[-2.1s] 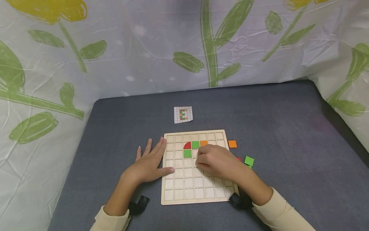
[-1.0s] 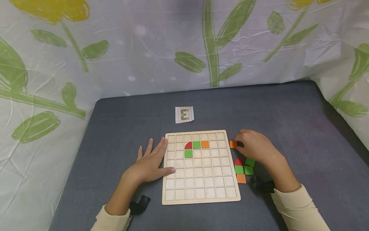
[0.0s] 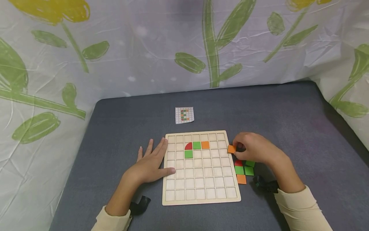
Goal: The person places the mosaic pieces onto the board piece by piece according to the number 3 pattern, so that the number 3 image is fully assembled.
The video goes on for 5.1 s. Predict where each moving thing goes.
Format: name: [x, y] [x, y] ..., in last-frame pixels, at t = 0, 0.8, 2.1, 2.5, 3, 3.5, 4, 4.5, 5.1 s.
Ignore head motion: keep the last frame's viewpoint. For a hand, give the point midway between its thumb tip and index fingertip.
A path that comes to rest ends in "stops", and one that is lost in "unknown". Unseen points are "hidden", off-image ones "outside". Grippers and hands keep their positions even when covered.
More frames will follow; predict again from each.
orange square tile: [231, 150] [219, 160] [208, 162] [203, 162] [199, 163] [193, 163] [190, 163] stops
right hand: [232, 152] [221, 160] [211, 162] [206, 163] [204, 163] [197, 165] [194, 164] [190, 169] [196, 170]

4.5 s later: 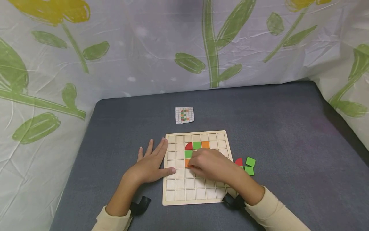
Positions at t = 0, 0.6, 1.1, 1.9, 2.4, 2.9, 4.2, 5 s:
green square tile: [251, 162] [251, 162] [250, 159] [249, 155] [244, 153] [232, 160] [220, 160] [212, 161]
right hand: [190, 169] [196, 170] [234, 161] [248, 157] [245, 156] [233, 162] [221, 162] [213, 163]

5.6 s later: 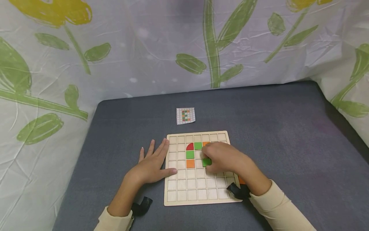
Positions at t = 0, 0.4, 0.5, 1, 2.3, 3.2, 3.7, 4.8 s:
green square tile: [207, 162] [202, 163] stops
right hand: [208, 164] [202, 164] [201, 164] [197, 158] [201, 155] [243, 172] [242, 173] [248, 172]

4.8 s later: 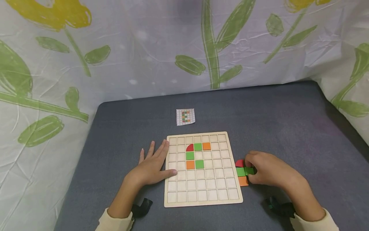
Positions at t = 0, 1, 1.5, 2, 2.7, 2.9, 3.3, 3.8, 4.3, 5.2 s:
green square tile: [250, 171] [232, 172] [229, 172] [219, 173] [209, 174] [205, 174] [197, 174] [192, 175] stops
right hand: [247, 173] [229, 174] [226, 173] [217, 174] [208, 175] [204, 175] [196, 175] [191, 175] [188, 175] [195, 179]

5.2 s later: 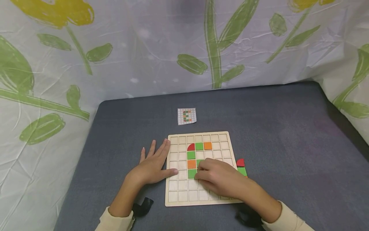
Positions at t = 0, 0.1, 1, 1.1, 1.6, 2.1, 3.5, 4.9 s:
red quarter-circle tile: [240, 163] [240, 163] [242, 157] [242, 156] [242, 155] [241, 156] [217, 181] [195, 187]
right hand: [196, 179] [204, 175] [237, 157] [236, 156] [237, 159] [239, 159] [219, 183] [195, 188]

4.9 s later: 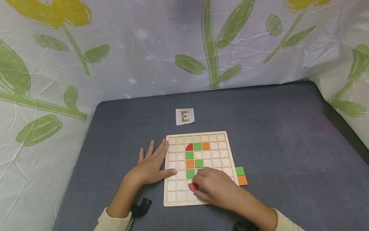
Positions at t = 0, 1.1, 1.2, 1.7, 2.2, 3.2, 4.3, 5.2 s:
green square tile: [240, 171] [240, 171] [240, 171] [239, 170] [238, 169] [241, 153] [226, 177] [217, 181]
right hand: [193, 188] [195, 186] [201, 183] [233, 168] [236, 168] [236, 157] [226, 178] [217, 182]

